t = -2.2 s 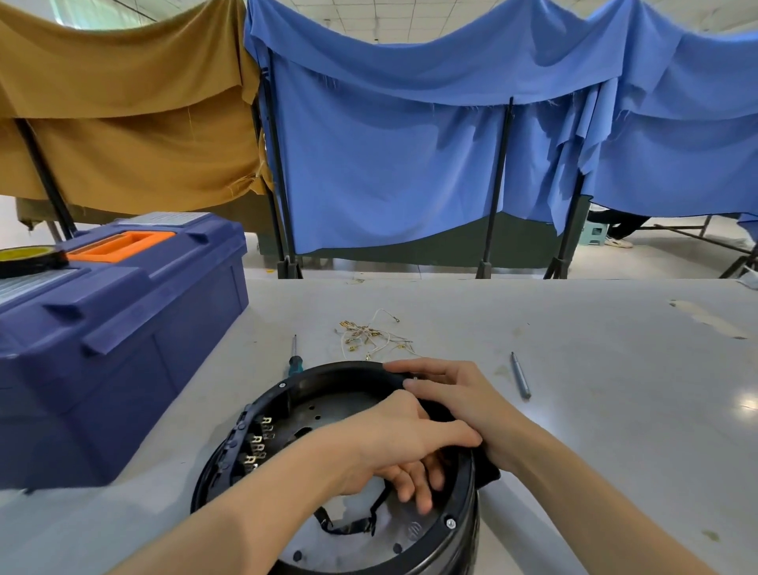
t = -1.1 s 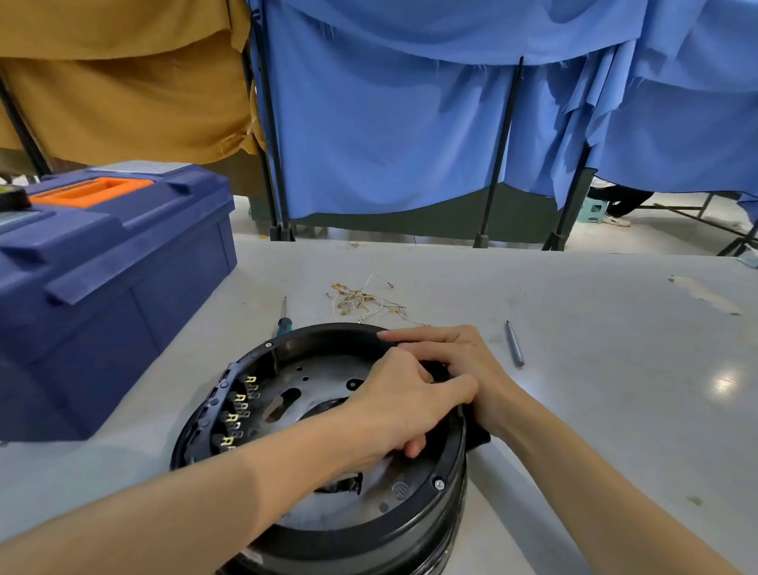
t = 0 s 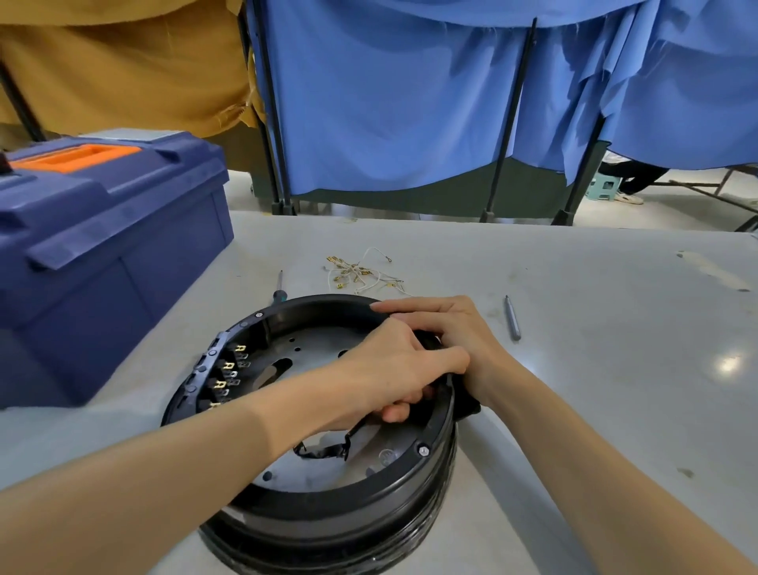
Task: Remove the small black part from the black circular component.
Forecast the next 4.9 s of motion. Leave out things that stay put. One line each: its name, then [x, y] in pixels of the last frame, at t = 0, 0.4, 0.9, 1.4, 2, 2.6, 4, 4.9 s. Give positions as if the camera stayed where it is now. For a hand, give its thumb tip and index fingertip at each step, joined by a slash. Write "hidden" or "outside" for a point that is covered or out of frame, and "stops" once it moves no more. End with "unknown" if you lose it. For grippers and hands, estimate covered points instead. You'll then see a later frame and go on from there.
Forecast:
black circular appliance base: [310, 424] [311, 429] [312, 430] [315, 427] [315, 415] [314, 414] [340, 391] [330, 396]
small black power socket: hidden hidden hidden hidden hidden hidden [440, 268] [426, 274]
left hand: [464, 363]/[429, 380] [457, 357]/[427, 373] [456, 361]/[427, 370] [477, 356]/[416, 395] [439, 342]/[435, 361] [447, 335]/[443, 319] [366, 283]/[377, 241] [333, 293]/[338, 290]
right hand: [397, 327]/[377, 309] [400, 329]/[377, 312] [397, 327]/[376, 311] [399, 324]/[378, 310] [400, 326]/[377, 314] [419, 332]/[397, 329] [446, 276]/[453, 270] [431, 267]/[434, 285]

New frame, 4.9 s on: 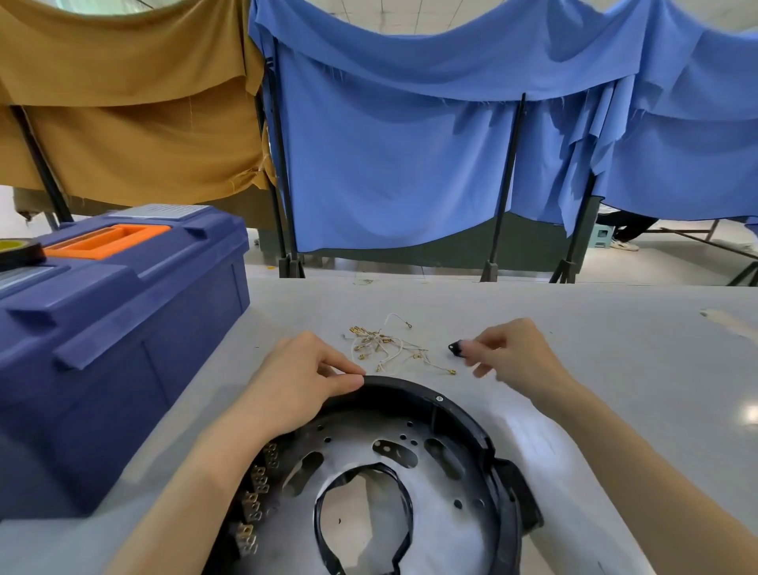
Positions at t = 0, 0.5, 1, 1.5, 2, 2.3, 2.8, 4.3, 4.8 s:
black circular appliance base: [365, 498] [431, 508] [467, 503] [451, 491] [432, 488] [421, 494] [403, 497] [374, 505] [368, 502]
black and red rocker switch: hidden hidden outside outside outside outside outside outside [493, 446]
left hand: [363, 375]/[369, 372] [366, 375]/[376, 376] [417, 410]/[407, 371] [418, 380]/[418, 356] [391, 374]/[370, 373] [377, 379]/[359, 357] [371, 385]/[345, 361] [452, 416]/[441, 398] [451, 411]/[434, 413]
right hand: [461, 341]/[465, 360] [484, 411]/[461, 390] [489, 401]/[480, 368] [518, 382]/[466, 367] [533, 418]/[518, 391] [447, 376]/[444, 346] [449, 362]/[449, 338] [505, 412]/[472, 404] [478, 411]/[469, 407]

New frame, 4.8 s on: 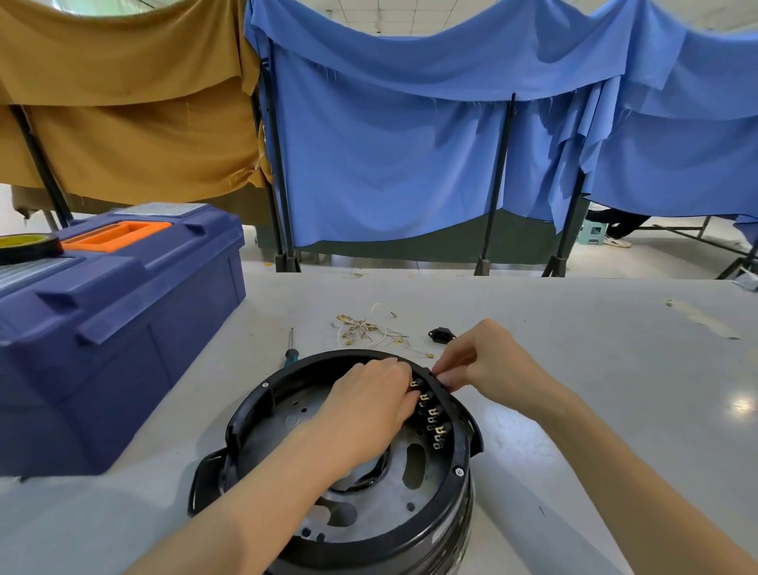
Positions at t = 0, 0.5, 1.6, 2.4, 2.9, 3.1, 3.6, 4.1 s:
black circular appliance base: [346, 460] [332, 462] [334, 468] [334, 470] [333, 470] [333, 471] [336, 473] [333, 464]
black and red rocker switch: [418, 382] [399, 382] [406, 391] [403, 391] [409, 392] [409, 394] [413, 395] [436, 380]
left hand: [419, 382]/[405, 385] [406, 382]/[391, 388] [408, 389]/[391, 397] [404, 390]/[392, 393] [403, 388]/[391, 394] [402, 389]/[391, 397] [404, 392]/[395, 397] [404, 390]/[400, 401]
right hand: [445, 384]/[436, 380] [435, 380]/[420, 374] [435, 381]/[419, 374] [431, 393]/[417, 379] [427, 390]/[417, 380] [428, 390]/[417, 381] [428, 393]/[418, 385] [435, 390]/[420, 381]

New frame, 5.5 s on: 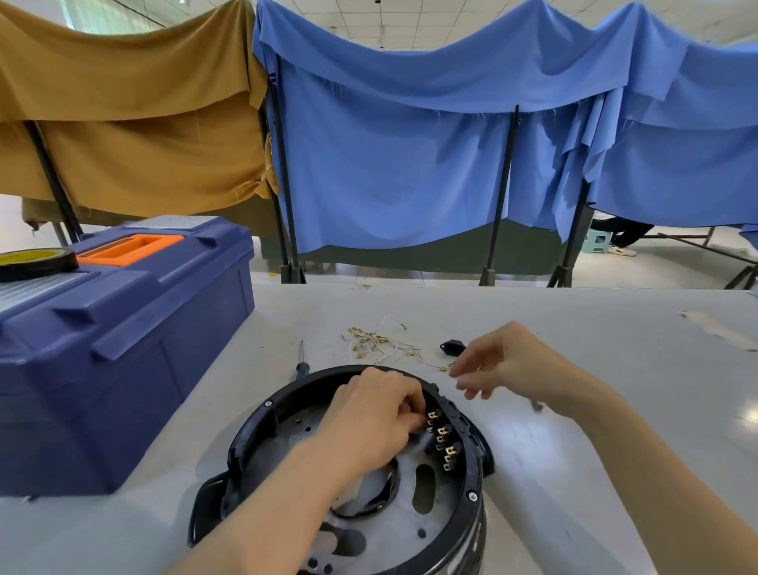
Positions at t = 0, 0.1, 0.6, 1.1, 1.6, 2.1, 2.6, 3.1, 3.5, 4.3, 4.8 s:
black and red rocker switch: [435, 416] [435, 416] [437, 415] [437, 417] [437, 415] [439, 415] [442, 416] [443, 417] [461, 407] [495, 369] [481, 362]
left hand: [423, 412]/[426, 407] [427, 436]/[426, 418] [443, 417]/[435, 426] [438, 415]/[428, 428] [439, 412]/[427, 426] [442, 414]/[437, 423] [433, 422]/[425, 437] [428, 418]/[420, 435] [430, 418]/[430, 429] [436, 400]/[423, 403] [437, 400]/[428, 402]
right hand: [462, 381]/[458, 382] [461, 404]/[452, 398] [469, 418]/[449, 404] [468, 422]/[447, 407] [474, 448]/[449, 410] [474, 449]/[448, 409] [475, 446]/[449, 408] [476, 446]/[450, 411] [476, 420]/[456, 402] [503, 370]/[500, 364] [484, 354]/[487, 356]

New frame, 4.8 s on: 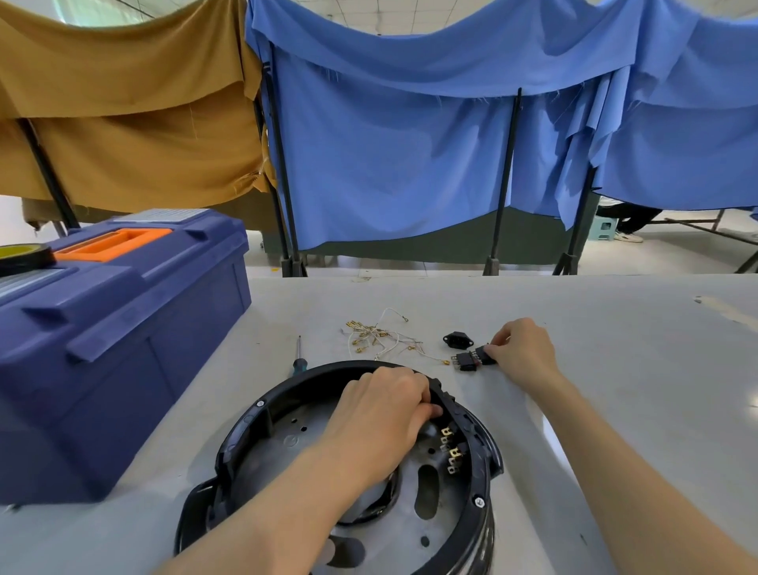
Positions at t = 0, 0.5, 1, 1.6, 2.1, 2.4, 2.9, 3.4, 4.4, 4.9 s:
black circular appliance base: [346, 480] [347, 482] [347, 483] [338, 475] [337, 478] [337, 477] [339, 478] [340, 480] [339, 473] [338, 464]
black and red rocker switch: [448, 434] [448, 434] [448, 434] [439, 414] [440, 413] [440, 414] [441, 411] [443, 413] [452, 408] [456, 403]
left hand: [440, 396]/[430, 399] [439, 401]/[425, 405] [421, 416]/[424, 409] [437, 422]/[433, 420] [439, 418]/[425, 437] [437, 416]/[423, 440] [434, 411]/[423, 432] [437, 414]/[428, 432] [438, 411]/[444, 427] [435, 418]/[440, 427]
right hand: [489, 346]/[492, 348] [498, 338]/[498, 347] [435, 404]/[431, 394] [466, 406]/[453, 399] [470, 424]/[457, 412] [472, 423]/[460, 412] [473, 424]/[461, 413] [474, 425]/[462, 414] [467, 422]/[460, 412] [470, 414]/[460, 406]

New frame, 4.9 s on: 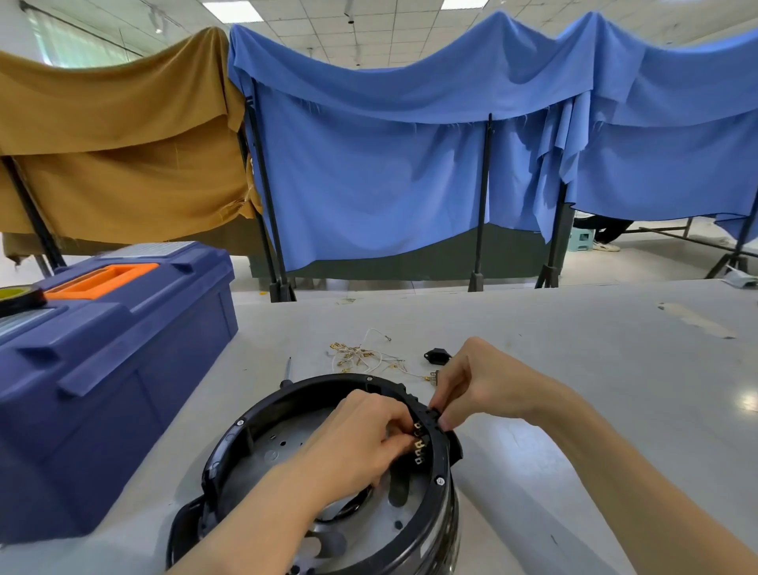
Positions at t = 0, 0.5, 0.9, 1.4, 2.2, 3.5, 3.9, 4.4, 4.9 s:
black circular appliance base: [322, 481] [327, 488] [332, 491] [337, 496] [333, 484] [321, 494] [320, 495] stops
black and red rocker switch: [431, 416] [437, 417] [442, 420] [496, 396] [485, 365] hidden hidden hidden hidden
left hand: [413, 432]/[418, 440] [413, 431]/[408, 447] [421, 433]/[412, 442] [422, 437]/[413, 441] [430, 439]/[414, 438] [421, 444]/[421, 458] [414, 448]/[409, 460] [413, 443]/[406, 458] [414, 446]/[406, 465]
right hand: [446, 426]/[436, 419] [441, 425]/[436, 418] [447, 431]/[439, 422] [498, 398]/[499, 393] [489, 357]/[491, 364] [437, 431]/[431, 421] [447, 449]/[442, 431] stops

